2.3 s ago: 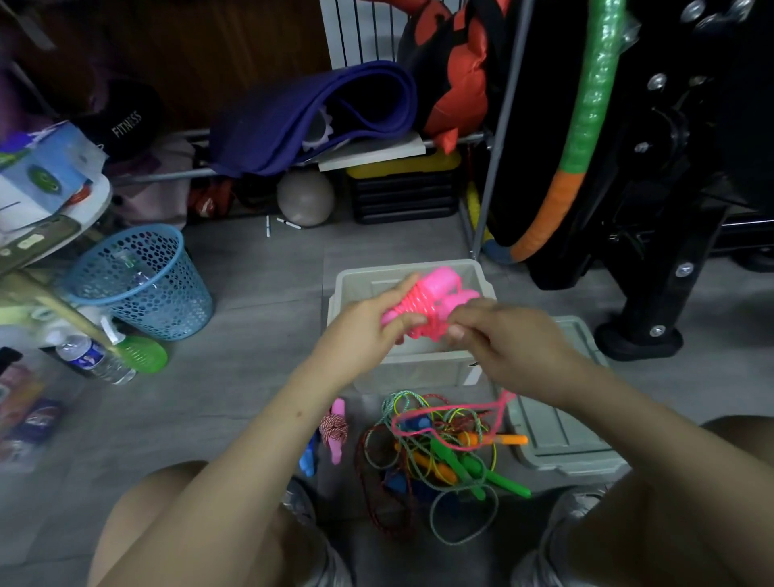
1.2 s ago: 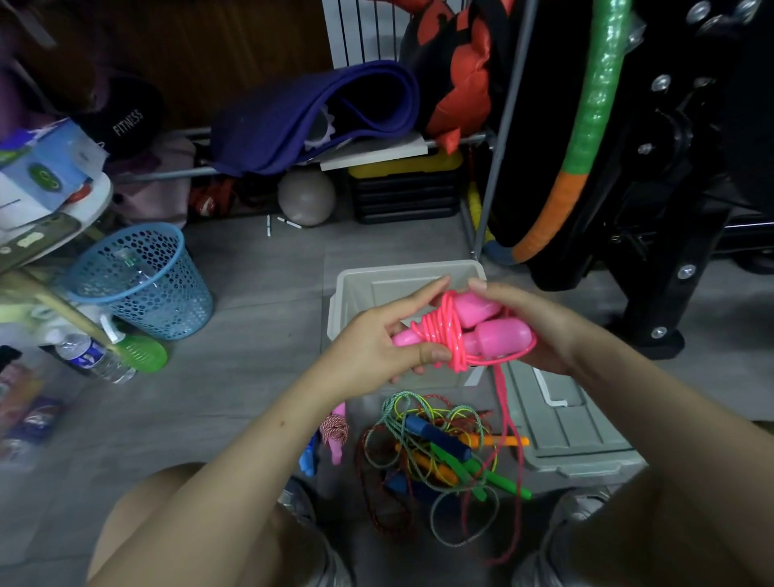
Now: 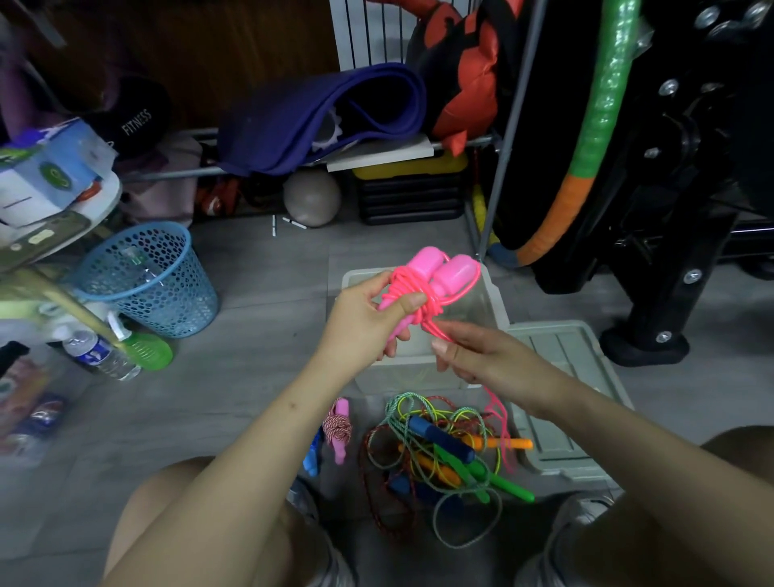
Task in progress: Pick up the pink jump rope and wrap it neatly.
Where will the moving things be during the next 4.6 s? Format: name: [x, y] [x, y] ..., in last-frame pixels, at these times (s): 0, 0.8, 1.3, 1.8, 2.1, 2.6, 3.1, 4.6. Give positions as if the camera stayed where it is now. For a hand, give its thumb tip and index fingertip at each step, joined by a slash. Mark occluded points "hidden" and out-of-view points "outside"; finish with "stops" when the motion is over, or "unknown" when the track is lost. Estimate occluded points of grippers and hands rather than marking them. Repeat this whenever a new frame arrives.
bright pink jump rope: [421, 290] [438, 315] [459, 338] [483, 365] [484, 368] [473, 352] [460, 332] [424, 290]
left hand: [421, 295]/[417, 281] [428, 320]/[434, 286] [481, 361]/[463, 305] [481, 385]/[467, 354] [477, 384]/[473, 298] [466, 369]/[463, 278] [449, 347]/[450, 288] [415, 320]/[394, 264]
right hand: [429, 341]/[412, 336] [455, 342]/[456, 345] [462, 320]/[465, 322] [459, 327]/[473, 319] [452, 322]/[471, 327] [476, 300]/[458, 322] [499, 279]/[433, 318] [440, 322]/[435, 344]

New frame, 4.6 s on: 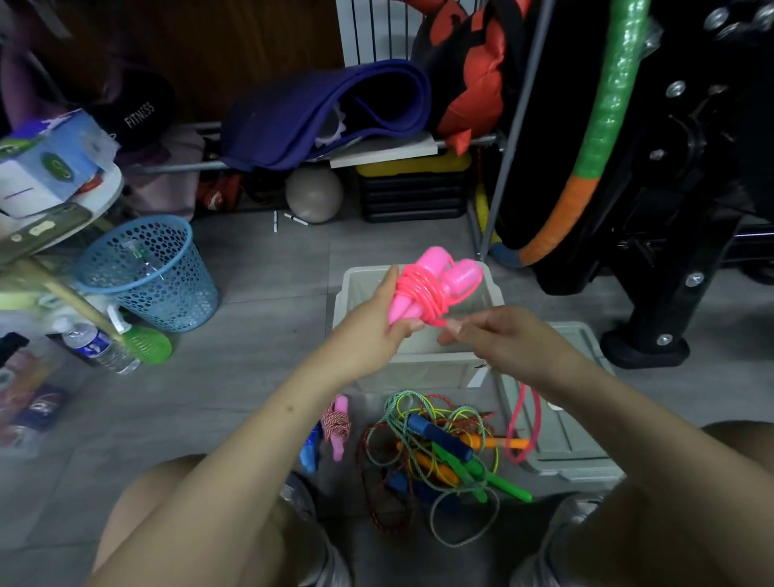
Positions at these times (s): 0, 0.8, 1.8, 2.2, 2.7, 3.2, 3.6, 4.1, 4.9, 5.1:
bright pink jump rope: [427, 288] [459, 364] [477, 350] [490, 373] [481, 363] [472, 356] [436, 297] [443, 289] [454, 298] [456, 306]
left hand: [417, 318]/[397, 262] [463, 373]/[457, 348] [481, 382]/[470, 325] [483, 398]/[474, 368] [472, 395]/[466, 311] [459, 383]/[469, 316] [424, 312]/[420, 273] [445, 303]/[430, 261] [439, 308]/[434, 272] [465, 333]/[451, 266]
right hand: [442, 320]/[437, 343] [432, 343]/[454, 345] [464, 313]/[459, 308] [473, 331]/[462, 328] [483, 322]/[465, 324] [495, 275]/[458, 356] [466, 305]/[446, 332] [442, 312]/[441, 348] [460, 315]/[450, 327] [463, 318]/[462, 327]

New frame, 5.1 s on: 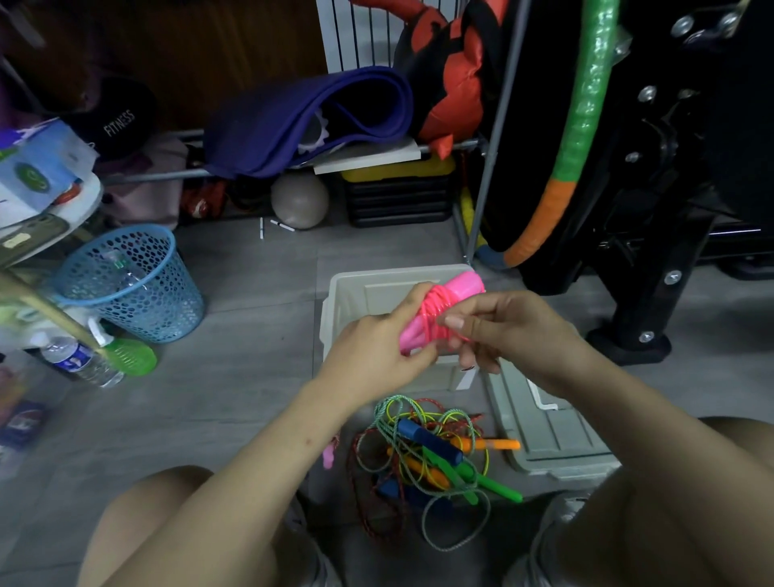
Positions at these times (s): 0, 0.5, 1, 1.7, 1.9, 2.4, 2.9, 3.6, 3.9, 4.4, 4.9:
bright pink jump rope: [437, 311] [432, 294] [435, 292] [434, 303] [431, 303] [433, 301] [443, 301] [438, 333] [442, 330] [445, 329] [447, 320]
left hand: [447, 337]/[431, 271] [439, 323]/[419, 260] [448, 320]/[418, 275] [442, 321]/[416, 268] [439, 321]/[413, 266] [427, 313]/[417, 275] [424, 299]/[429, 287] [420, 326]/[416, 326] [420, 315]/[421, 311] [412, 307]/[416, 307] [412, 302]/[420, 291]
right hand: [442, 323]/[442, 332] [426, 319]/[435, 276] [445, 283]/[444, 264] [438, 289]/[437, 268] [435, 287]/[430, 265] [432, 286]/[432, 268] [435, 287]/[432, 273] [424, 310]/[418, 308] [430, 303]/[422, 304] [432, 330]/[416, 301] [439, 317]/[432, 291]

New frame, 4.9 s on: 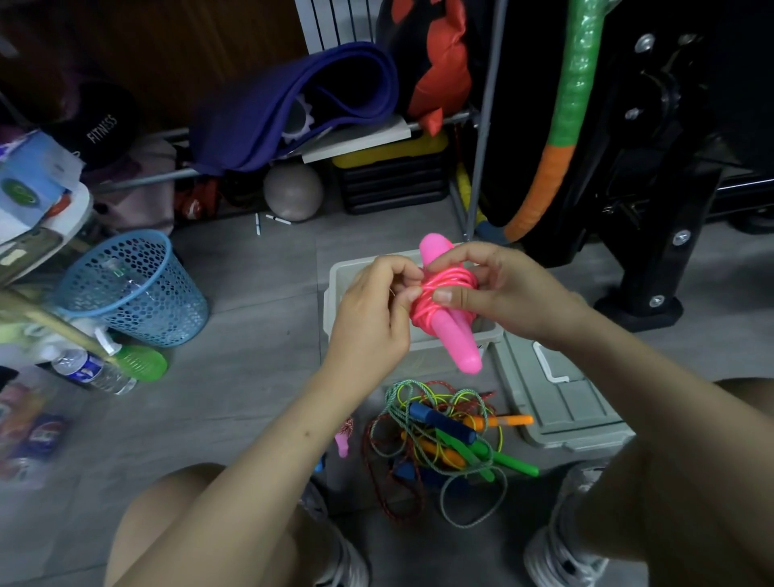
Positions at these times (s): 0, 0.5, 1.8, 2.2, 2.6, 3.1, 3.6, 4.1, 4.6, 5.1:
bright pink jump rope: [445, 301] [436, 305] [439, 273] [431, 280] [436, 277] [432, 258] [422, 295] [370, 322] [317, 390] [328, 432]
left hand: [408, 286]/[415, 274] [410, 294]/[405, 290] [422, 272]/[427, 287] [412, 269]/[417, 284] [424, 281]/[430, 288] [417, 267]/[404, 270] [396, 290]/[404, 284] [341, 320]/[350, 325] [316, 404]/[315, 398] [328, 435]/[330, 438]
right hand: [436, 299]/[427, 273] [436, 294]/[434, 280] [427, 265]/[449, 268] [420, 272]/[434, 269] [432, 262]/[444, 268] [432, 245]/[449, 236] [431, 242]/[426, 261] [377, 266]/[368, 282] [318, 360]/[316, 363] [327, 418]/[326, 409]

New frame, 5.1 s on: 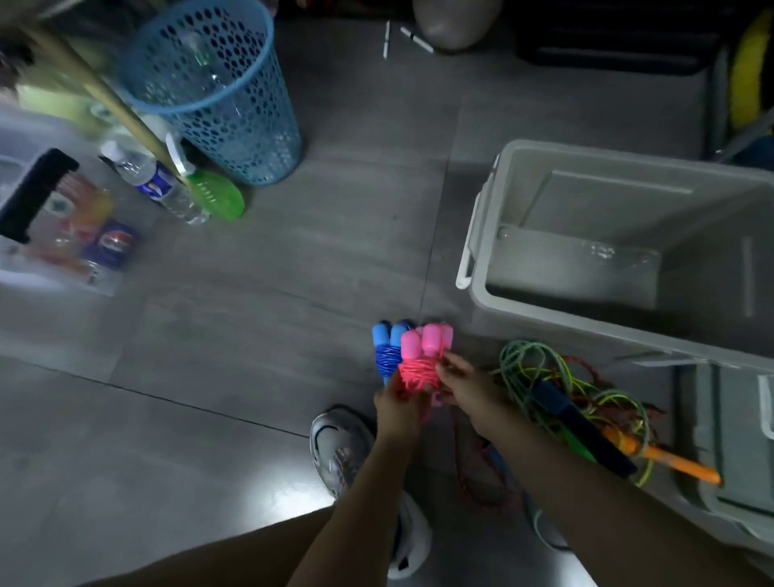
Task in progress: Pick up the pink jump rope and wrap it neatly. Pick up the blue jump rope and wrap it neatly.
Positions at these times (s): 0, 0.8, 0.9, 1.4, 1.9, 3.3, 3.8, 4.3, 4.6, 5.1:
bright pink jump rope: [420, 370] [412, 350] [420, 368] stops
blue-handled jump rope with red cord: [580, 427] [580, 427] [580, 427] [577, 418] [574, 426] [762, 394] outside outside outside outside
left hand: [428, 387]/[424, 384] [452, 375]/[422, 356] [480, 387]/[458, 373] [552, 431]/[544, 440] [578, 393]/[566, 415] unknown
right hand: [433, 368]/[432, 350] [471, 369]/[468, 366] [501, 382]/[497, 377] [612, 449]/[611, 431] [593, 451]/[598, 453] outside unknown

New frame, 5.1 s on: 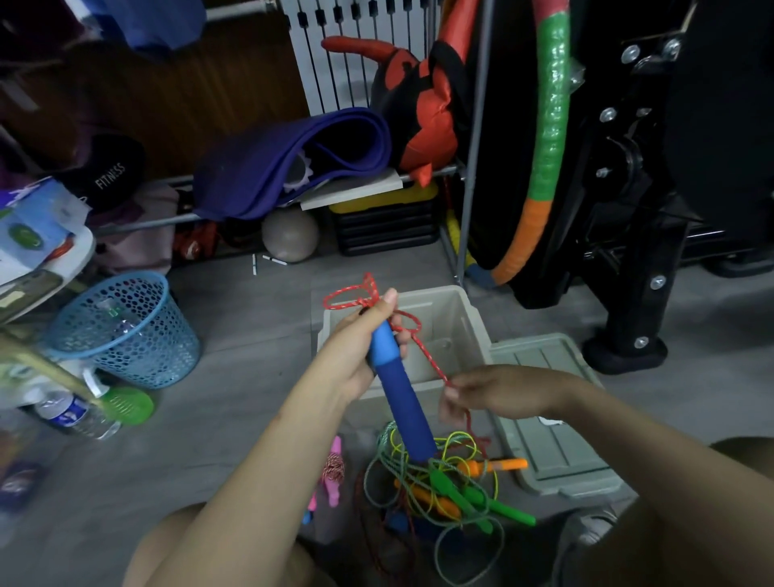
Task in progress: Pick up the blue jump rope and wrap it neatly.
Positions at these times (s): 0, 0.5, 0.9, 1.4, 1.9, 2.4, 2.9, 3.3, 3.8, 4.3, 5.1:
blue-handled jump rope with red cord: [393, 369] [405, 373] [413, 371] [390, 364] [345, 361] [405, 373] [392, 366] [351, 351] [362, 332] [400, 344] [353, 341]
left hand: [399, 293]/[399, 313] [454, 373]/[428, 340] [450, 348]/[444, 359] [383, 308]/[384, 316] [360, 311]/[357, 313] [461, 361]/[433, 345] [414, 313]/[411, 323] [384, 311]/[372, 322] [407, 329]/[396, 326] [435, 322]/[435, 334] [395, 324]/[391, 329]
right hand: [441, 385]/[438, 416] [462, 318]/[460, 325] [464, 300]/[473, 312] [430, 380]/[410, 383] [450, 371]/[466, 399] [468, 290]/[455, 305] [476, 294]/[447, 320] [450, 392]/[463, 408] [480, 289]/[467, 301] [480, 267]/[467, 282] [460, 325]/[459, 345]

